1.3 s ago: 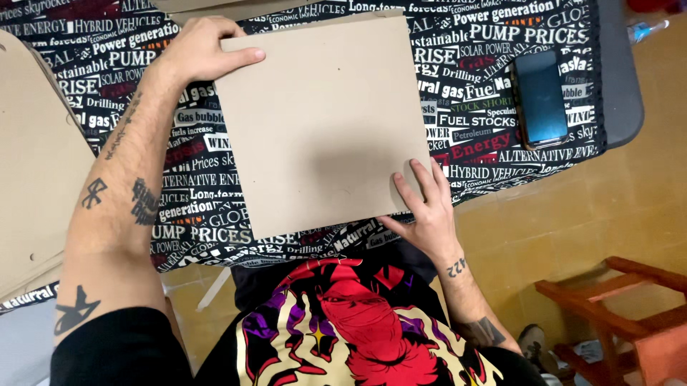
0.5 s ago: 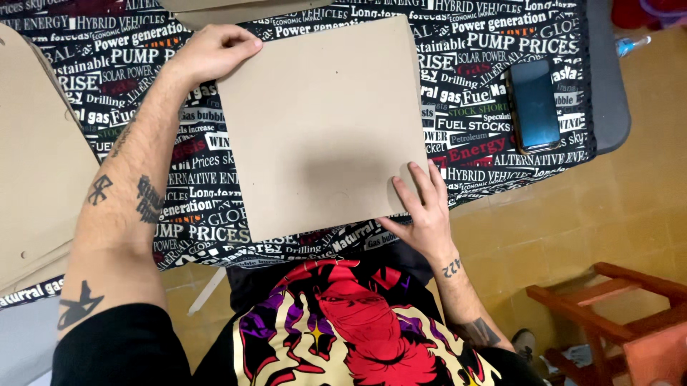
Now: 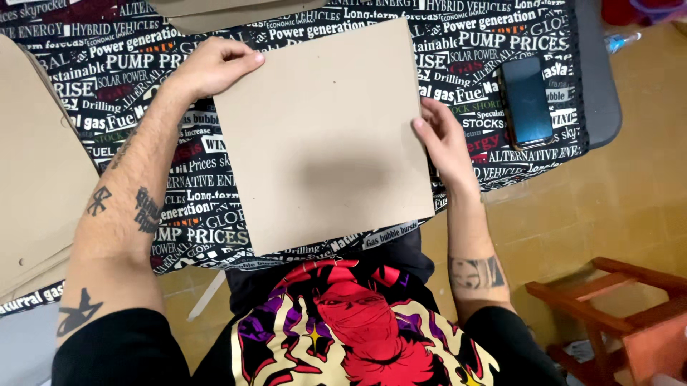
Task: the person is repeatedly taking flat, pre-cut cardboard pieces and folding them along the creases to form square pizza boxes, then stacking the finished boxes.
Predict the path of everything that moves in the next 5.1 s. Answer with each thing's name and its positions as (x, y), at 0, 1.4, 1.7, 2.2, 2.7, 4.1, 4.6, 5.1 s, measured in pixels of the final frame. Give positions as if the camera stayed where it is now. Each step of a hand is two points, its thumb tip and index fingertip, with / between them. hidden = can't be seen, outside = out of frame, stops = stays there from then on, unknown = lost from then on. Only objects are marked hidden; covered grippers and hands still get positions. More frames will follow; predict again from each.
folded brown pizza box: (325, 137) (314, 140) (308, 145) (322, 142) (318, 169) hidden outside hidden
cardboard box lid piece with round hole: (32, 172) (32, 172) (32, 172) (32, 172) (32, 172) (32, 172) (32, 172) outside
left hand: (262, 57)/(257, 72) (251, 60)/(238, 83) (247, 65)/(246, 87) (264, 220)/(240, 151) (239, 243)/(251, 232) unknown
right hand: (417, 119)/(422, 99) (389, 51)/(392, 16) (377, 54)/(379, 21) (399, 59)/(398, 39) (409, 70)/(415, 56) (431, 136)/(429, 127) (421, 138)/(421, 131) (422, 133)/(420, 128)

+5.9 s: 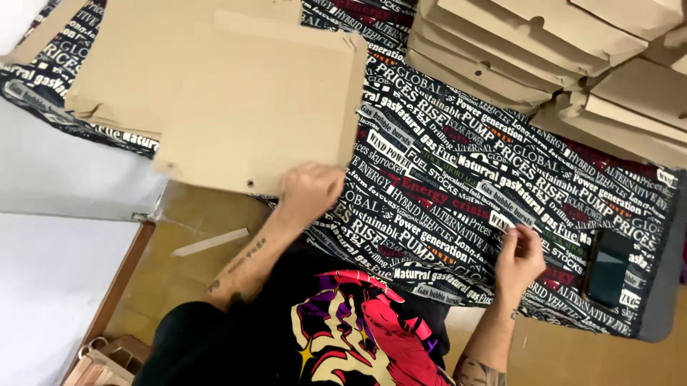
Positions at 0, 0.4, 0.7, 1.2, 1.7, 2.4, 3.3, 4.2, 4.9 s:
cardboard box lid piece with round hole: (263, 102) (361, 193) (387, 182) (409, 187) (410, 192) (421, 192) (465, 170) (479, 182) (506, 194)
cardboard box base piece: (129, 59) (129, 59) (129, 59) (129, 59) (129, 59) (129, 59) (129, 59) (129, 59) (184, 78)
left hand: (339, 178)/(330, 191) (416, 295)/(418, 290) (370, 255)/(381, 254) (299, 216)/(302, 211) (312, 242)/(309, 236) (327, 240)/(327, 234) (359, 212)/(366, 214) (318, 165)/(311, 151) (274, 115)/(261, 120)
right hand: (513, 229)/(518, 224) (477, 165)/(475, 156) (491, 162)/(492, 153) (512, 165)/(509, 154) (510, 153)/(499, 147) (519, 146)/(512, 155) (422, 240)/(414, 230) (438, 256)/(430, 244) (442, 260)/(444, 251)

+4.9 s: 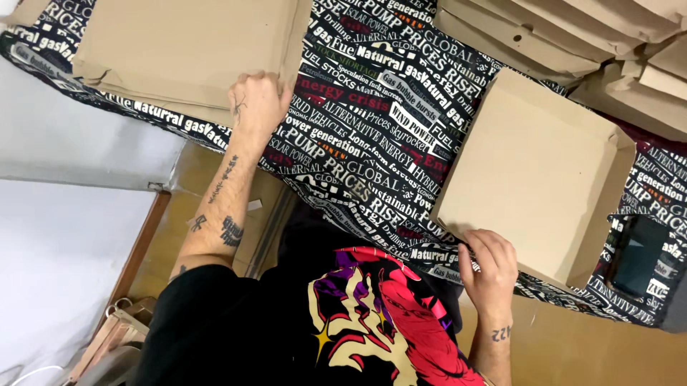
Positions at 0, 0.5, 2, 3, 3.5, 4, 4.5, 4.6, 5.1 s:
cardboard box lid piece with round hole: (537, 177) (531, 177) (531, 177) (539, 178) (543, 170) (554, 188) (587, 197) (581, 195) (640, 204)
cardboard box base piece: (193, 43) (214, 59) (324, 102) (350, 99) (368, 105) (387, 116) (431, 111) (433, 125) (439, 140)
left hand: (288, 84)/(275, 90) (320, 111)/(313, 119) (253, 173)/(251, 170) (256, 169)/(257, 167) (254, 173)/(255, 170) (257, 180)/(262, 176) (313, 175)/(318, 175) (323, 179)/(326, 177) (344, 193)/(341, 191)
right hand: (462, 243)/(464, 234) (386, 220)/(386, 203) (358, 188)/(349, 184) (509, 253)/(475, 260) (520, 260)/(494, 262) (542, 283)/(530, 290) (589, 278)/(580, 255) (587, 272)/(577, 251) (590, 283)/(638, 287)

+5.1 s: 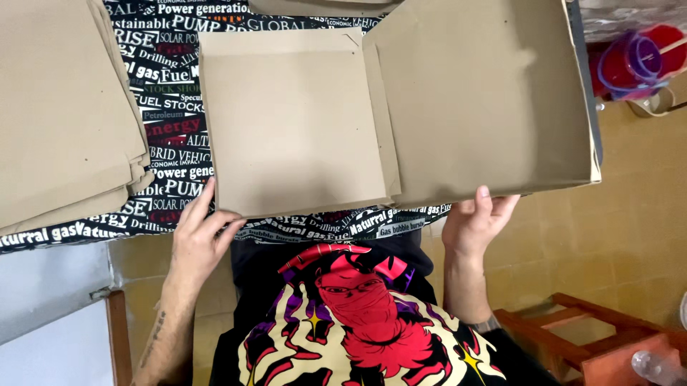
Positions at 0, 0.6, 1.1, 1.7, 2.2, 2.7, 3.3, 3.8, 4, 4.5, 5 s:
cardboard box lid piece with round hole: (483, 96) (475, 88) (490, 92) (527, 99) (514, 105) (436, 112) (336, 117) (340, 116) (344, 110) (349, 114) (345, 115)
cardboard box base piece: (298, 123) (332, 117) (336, 118) (335, 127) (339, 130) (332, 119) (335, 121) (339, 118) (344, 114) stops
left hand: (242, 217)/(238, 217) (249, 143)/(244, 128) (260, 41)/(257, 33) (254, 50)/(258, 50) (261, 49)/(266, 47) (271, 111)/(251, 73) (282, 206)/(270, 172) (284, 195)/(268, 171) (284, 209)/(265, 176) (268, 36)/(263, 42) (304, 29)/(269, 35)
right hand: (484, 183)/(522, 166) (445, 168)/(486, 157) (472, 170)/(509, 158) (515, 186)/(553, 191) (497, 185)/(535, 178) (415, 198)/(445, 183) (323, 200)/(312, 182) (318, 198)/(307, 183) (319, 199)/(307, 177) (408, 179)/(439, 155) (412, 177)/(432, 154)

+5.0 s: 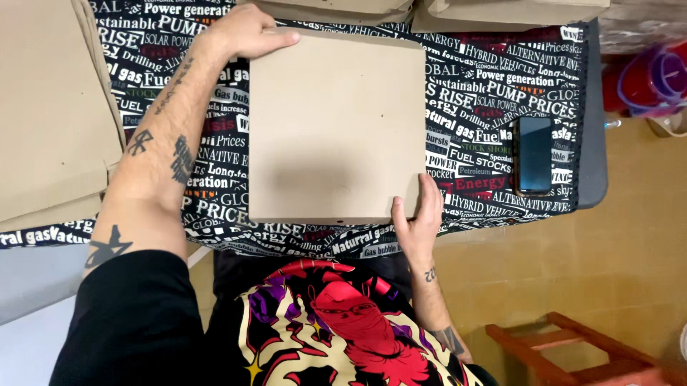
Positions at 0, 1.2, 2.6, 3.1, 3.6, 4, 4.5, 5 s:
cardboard box lid piece with round hole: (338, 127) (330, 132) outside outside outside outside outside hidden
cardboard box base piece: (338, 129) (333, 134) outside outside hidden hidden hidden hidden
pre-cut cardboard piece with flaps: (52, 107) (52, 107) (52, 107) (52, 107) (52, 107) outside outside (223, 173)
left hand: (298, 37)/(261, 41) (286, 21)/(252, 34) unknown
right hand: (400, 199)/(423, 176) (400, 199)/(423, 176) (491, 40)/outside outside (340, 168)/(339, 145) (336, 169)/(333, 151) (333, 169)/(331, 151) (343, 211)/(332, 206)

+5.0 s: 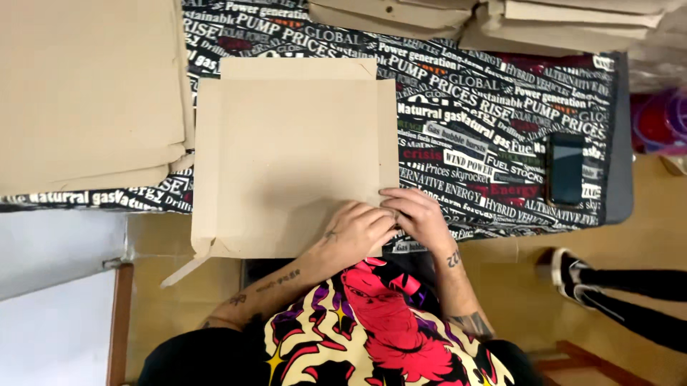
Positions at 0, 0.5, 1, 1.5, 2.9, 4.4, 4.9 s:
pre-cut cardboard piece with flaps: (295, 159) (404, 161) (408, 150) (407, 132) (395, 122) (376, 101) (376, 101)
flat pre-cut cardboard sheet: (88, 86) (88, 86) (88, 86) (88, 86) (88, 86) (88, 86) (33, 140)
left hand: (394, 231)/(391, 220) (306, 237)/(308, 212) (332, 243)/(334, 242) (337, 200)/(334, 202) (321, 190)/(321, 188) (194, 145)/(178, 134) (163, 168)/(156, 160)
right hand: (390, 208)/(381, 201) (510, 211)/(497, 190) (406, 238)/(405, 232) (392, 206)/(390, 203) (464, 157)/(469, 134) (440, 172)/(446, 156) (316, 201)/(308, 190)

